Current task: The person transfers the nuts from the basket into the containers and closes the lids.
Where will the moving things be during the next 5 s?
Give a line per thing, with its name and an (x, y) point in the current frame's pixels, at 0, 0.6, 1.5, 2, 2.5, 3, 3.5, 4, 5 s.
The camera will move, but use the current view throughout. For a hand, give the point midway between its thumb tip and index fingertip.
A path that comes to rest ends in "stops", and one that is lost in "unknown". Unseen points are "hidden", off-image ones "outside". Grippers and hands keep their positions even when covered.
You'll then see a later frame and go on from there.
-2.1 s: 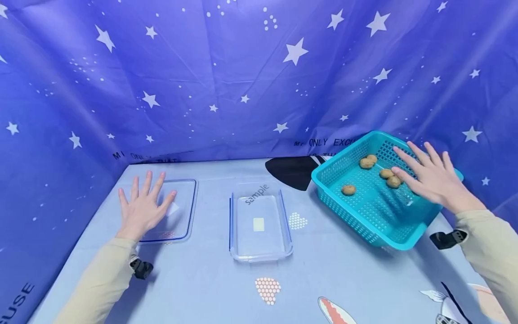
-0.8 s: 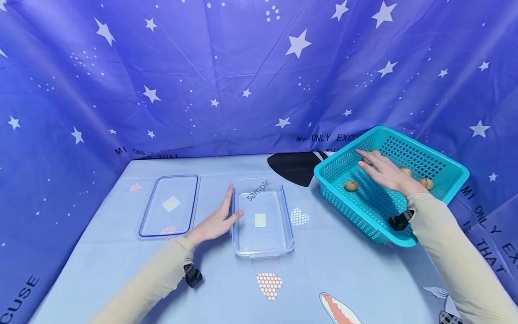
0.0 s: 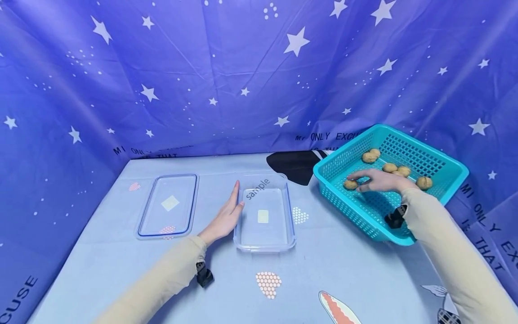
brown walnut: (350, 184) (346, 182) (347, 167) (328, 167) (299, 176) (276, 180) (257, 184) (255, 184) (257, 206)
right hand: (356, 184) (347, 183) (349, 168) (331, 167) (301, 177) (276, 181) (257, 185) stops

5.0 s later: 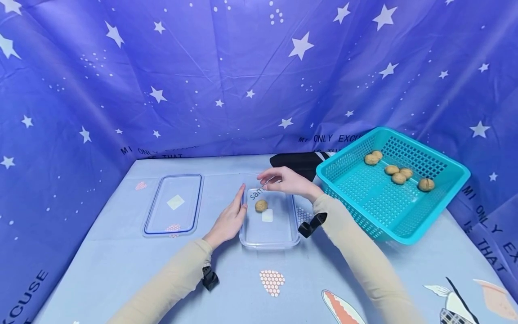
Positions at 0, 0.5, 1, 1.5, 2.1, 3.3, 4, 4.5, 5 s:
right hand: (264, 183) (274, 187) (287, 194) (302, 189) (321, 180) (359, 166) (378, 165) unknown

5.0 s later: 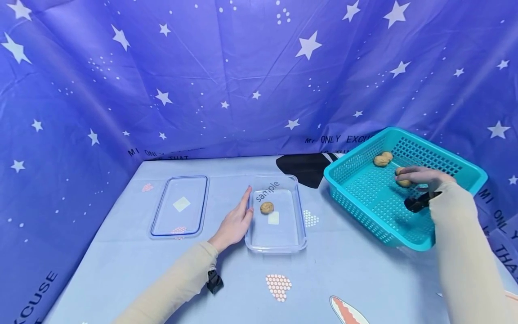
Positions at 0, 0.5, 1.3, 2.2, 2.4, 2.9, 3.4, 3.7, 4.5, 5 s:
brown walnut: (404, 181) (393, 180) (384, 171) (361, 168) (357, 167) (343, 164) (320, 167) (306, 172) (280, 180) (271, 186)
right hand: (406, 175) (396, 178) (389, 170) (367, 167) (364, 166) (349, 161) (325, 166) (310, 171) (284, 180) (279, 182)

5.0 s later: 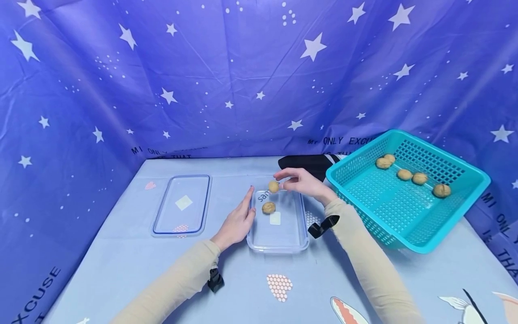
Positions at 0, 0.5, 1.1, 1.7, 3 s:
right hand: (282, 182) (286, 181) (305, 184) (331, 179) (387, 166)

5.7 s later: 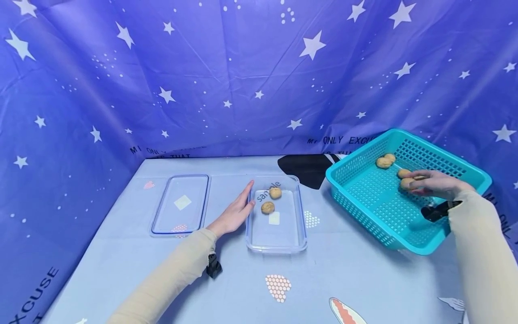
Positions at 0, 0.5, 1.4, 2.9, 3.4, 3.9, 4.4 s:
large brown walnut: (408, 184) (407, 173) (376, 167) (320, 185) (300, 194) (290, 198) (274, 222)
right hand: (407, 182) (409, 172) (381, 165) (322, 183) (301, 195) (291, 198) (292, 194)

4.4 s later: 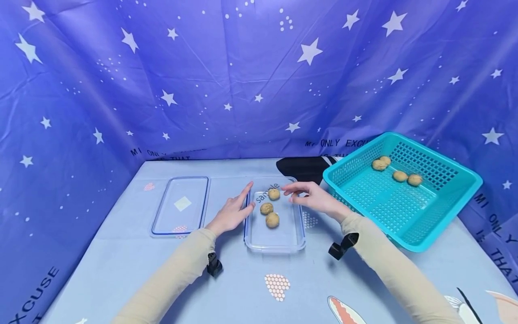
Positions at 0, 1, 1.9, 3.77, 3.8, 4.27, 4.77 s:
brown walnut: (415, 180) (415, 180) (415, 180) (415, 180) (415, 180) (415, 180) (399, 179)
right hand: (291, 195) (314, 187) (353, 174) unknown

